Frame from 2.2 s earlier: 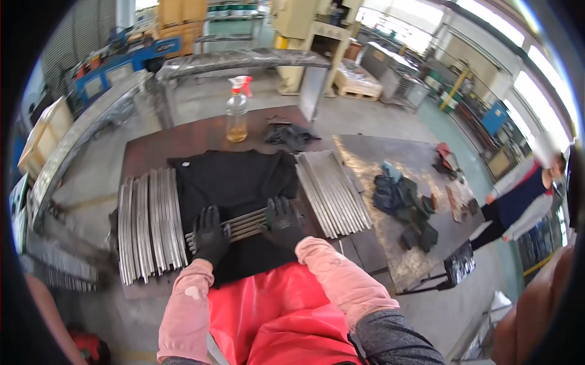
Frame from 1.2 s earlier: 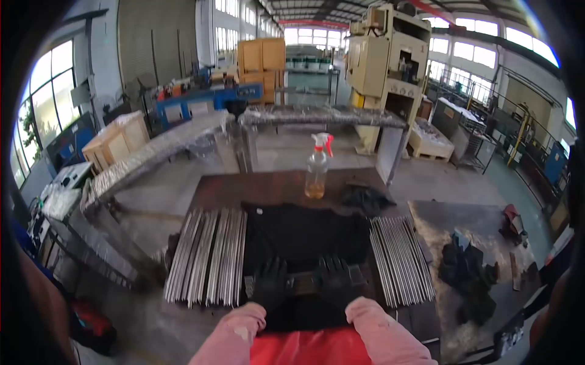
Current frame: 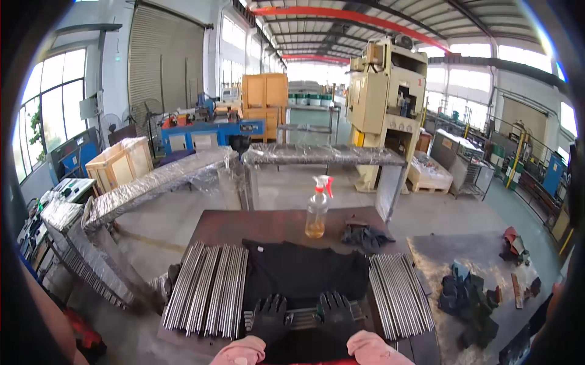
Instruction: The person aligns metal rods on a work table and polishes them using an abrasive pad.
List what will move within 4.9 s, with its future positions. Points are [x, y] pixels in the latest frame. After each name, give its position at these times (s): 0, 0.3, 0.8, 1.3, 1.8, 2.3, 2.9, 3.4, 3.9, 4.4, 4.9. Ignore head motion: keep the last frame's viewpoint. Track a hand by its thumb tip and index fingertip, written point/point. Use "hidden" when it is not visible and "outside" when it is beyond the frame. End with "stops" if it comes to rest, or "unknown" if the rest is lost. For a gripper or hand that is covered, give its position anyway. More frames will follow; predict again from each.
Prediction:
small bundle of metal rods: [304, 318] [304, 318] [306, 318] [304, 319] [306, 316] [305, 320] [308, 327] [311, 335] [309, 321] [309, 312] [311, 308]
green abrasive pad: [321, 317] [326, 314] [334, 310] [344, 307] [341, 311] [332, 318] [319, 326] [352, 318] hidden hidden hidden
right hand: [314, 316]/[321, 296] [317, 315]/[321, 298] [327, 312]/[335, 293] [335, 313]/[341, 294] [336, 312]/[339, 301] [309, 320]/[313, 301] [319, 322]/[320, 306] [337, 326]/[342, 311] [309, 321]/[315, 305] [305, 310]/[310, 293] [326, 307]/[332, 289]

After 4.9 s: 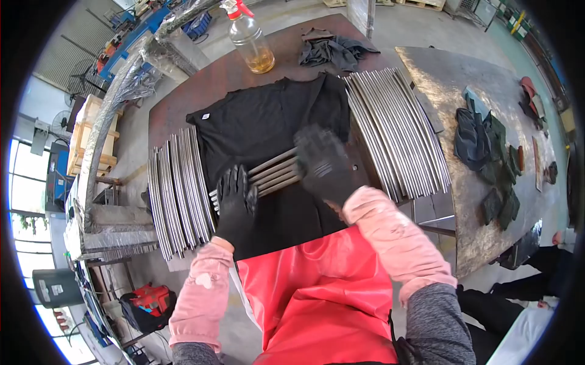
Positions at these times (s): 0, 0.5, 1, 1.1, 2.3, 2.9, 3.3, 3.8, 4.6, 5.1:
small bundle of metal rods: [279, 171] [278, 169] [279, 182] [281, 183] [287, 215] [296, 219] [292, 209] [292, 207] [293, 218] [291, 218]
green abrasive pad: hidden hidden hidden hidden hidden [344, 188] [331, 194] [407, 138] [413, 148] [413, 148]
left hand: [255, 192]/[243, 170] [256, 185]/[242, 162] [257, 197]/[246, 176] [258, 193]/[247, 172] [273, 228]/[259, 204] unknown
right hand: [295, 166]/[296, 139] [304, 149]/[307, 124] [268, 192]/[266, 167] [265, 199]/[260, 175] [289, 216]/[283, 192] [327, 200]/[331, 174] [316, 208]/[320, 170] [388, 144]/[404, 109] [354, 227]/[340, 196] [358, 231]/[346, 209]

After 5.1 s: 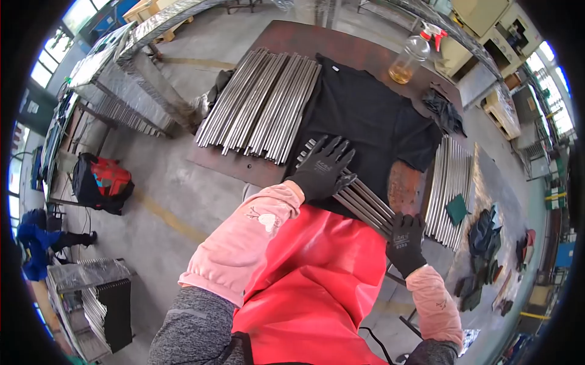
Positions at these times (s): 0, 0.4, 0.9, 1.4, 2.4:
small bundle of metal rods: [358, 194] [359, 195] [360, 191] [380, 175] [372, 186]
left hand: [348, 177]/[351, 151] [347, 177]/[351, 153] [362, 222]/[370, 223] [397, 196]/[396, 187] [363, 190]/[369, 157]
right hand: [391, 239]/[398, 217] [396, 234]/[401, 219] [408, 228]/[409, 216] [391, 258]/[395, 232] [383, 197]/[394, 173]

